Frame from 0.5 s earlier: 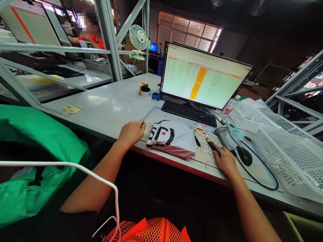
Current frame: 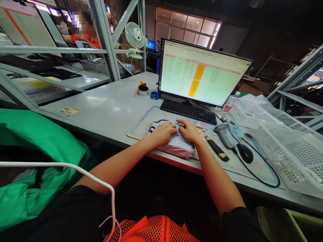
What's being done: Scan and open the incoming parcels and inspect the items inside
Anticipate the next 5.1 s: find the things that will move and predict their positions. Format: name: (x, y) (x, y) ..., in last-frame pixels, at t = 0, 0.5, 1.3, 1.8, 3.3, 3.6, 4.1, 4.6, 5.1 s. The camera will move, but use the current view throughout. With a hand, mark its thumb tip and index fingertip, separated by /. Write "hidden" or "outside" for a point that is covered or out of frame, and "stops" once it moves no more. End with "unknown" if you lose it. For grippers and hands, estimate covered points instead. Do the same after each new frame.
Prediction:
small grey plastic mailer: (173, 141) (173, 141) (172, 143) (173, 143) (168, 137) (166, 140) (162, 149) (168, 153) (174, 155)
left hand: (177, 133)/(176, 136) (178, 133)/(176, 137) (175, 136)/(174, 137) (177, 141)/(173, 145) (178, 148)/(170, 154) (167, 155)/(158, 165) (145, 158)/(150, 161) (157, 149)/(160, 152) (166, 151)/(165, 154)
right hand: (181, 127)/(176, 120) (179, 128)/(174, 124) (179, 126)/(176, 124) (177, 130)/(174, 124) (174, 118)/(171, 118) (173, 119)/(171, 119) (164, 129)/(162, 118) (161, 145)/(153, 136) (174, 142)/(166, 142)

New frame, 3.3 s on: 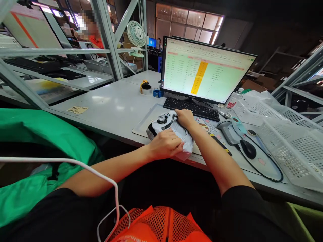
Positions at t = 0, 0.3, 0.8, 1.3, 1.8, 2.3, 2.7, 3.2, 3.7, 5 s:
small grey plastic mailer: (172, 132) (170, 136) (166, 144) (173, 147) (178, 149) (175, 145) (174, 144) (172, 136) (166, 143) (163, 222)
white product box: hidden hidden hidden hidden hidden hidden hidden (176, 139) (162, 144) (144, 206)
left hand: (182, 143)/(174, 148) (171, 149)/(163, 158) (151, 152)/(156, 155) (162, 144)/(164, 146) (170, 146)/(170, 148) (170, 148)/(173, 148) (173, 147)/(174, 148) (180, 165)/(173, 168) (145, 163)/(148, 159) (132, 218)/(139, 187)
right hand: (177, 115)/(174, 115) (176, 115)/(174, 116) (167, 125)/(165, 115) (165, 140)/(158, 132) (178, 138)/(170, 138) (179, 138)/(174, 136) (179, 129)/(177, 126) (186, 113)/(184, 113) (176, 122)/(172, 120) (171, 193)/(170, 193)

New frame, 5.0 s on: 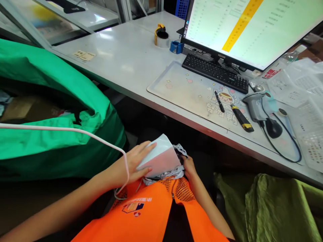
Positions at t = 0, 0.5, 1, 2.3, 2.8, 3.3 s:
grey barcode scanner: (256, 107) (256, 107) (256, 107) (255, 89) (252, 104) (252, 104)
white product box: (159, 158) (163, 105) (213, 78) (211, 78) (214, 75) (214, 75)
left hand: (148, 164)/(153, 143) (139, 111)/(148, 108) (185, 84)/(181, 77) (190, 83)/(181, 78) stops

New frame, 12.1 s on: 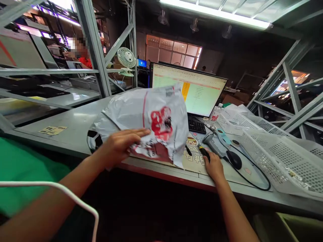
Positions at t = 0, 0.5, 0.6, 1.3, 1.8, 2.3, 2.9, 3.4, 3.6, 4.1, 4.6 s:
black and yellow utility knife: (205, 154) (168, 138) (142, 138) (204, 153) (208, 157) stops
large grey plastic mailer: (145, 126) (147, 156) (146, 155) (150, 156) (152, 161) (152, 163) (151, 165) (153, 164) (156, 163) (159, 156) (147, 160)
left hand: (133, 146)/(137, 145) (145, 176)/(162, 165) (145, 176)/(162, 165) (157, 185)/(170, 168) (150, 148)/(151, 137) (149, 142)/(148, 141) (146, 149)/(147, 139) (149, 149)/(148, 143) (150, 145)/(150, 143) (144, 129)/(146, 127) (127, 122)/(129, 121)
right hand: (206, 156)/(206, 151) (169, 139)/(166, 135) (147, 138)/(144, 136) (205, 154)/(203, 149) (153, 156)/(154, 145) (149, 163)/(151, 151) (148, 157)/(148, 152) (149, 154)/(151, 150) (150, 150)/(152, 147) (146, 155)/(148, 158) (154, 190)/(161, 199)

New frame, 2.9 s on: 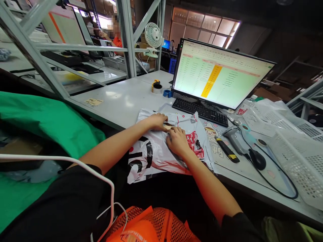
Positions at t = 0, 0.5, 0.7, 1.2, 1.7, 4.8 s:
large grey plastic mailer: (169, 145) (170, 144) (173, 145) (177, 138) (167, 139) hidden
white and cream pouch: hidden hidden hidden hidden (166, 139) (177, 133)
left hand: (166, 130)/(167, 121) (168, 131)/(167, 125) (170, 128)/(169, 125) (165, 111)/(167, 110) (151, 103)/(152, 102) (176, 127)/(172, 117)
right hand: (168, 137)/(168, 133) (169, 135)/(170, 132) (170, 132)/(171, 130) (167, 135)/(167, 139) (174, 165)/(179, 173) (311, 182)/(315, 183)

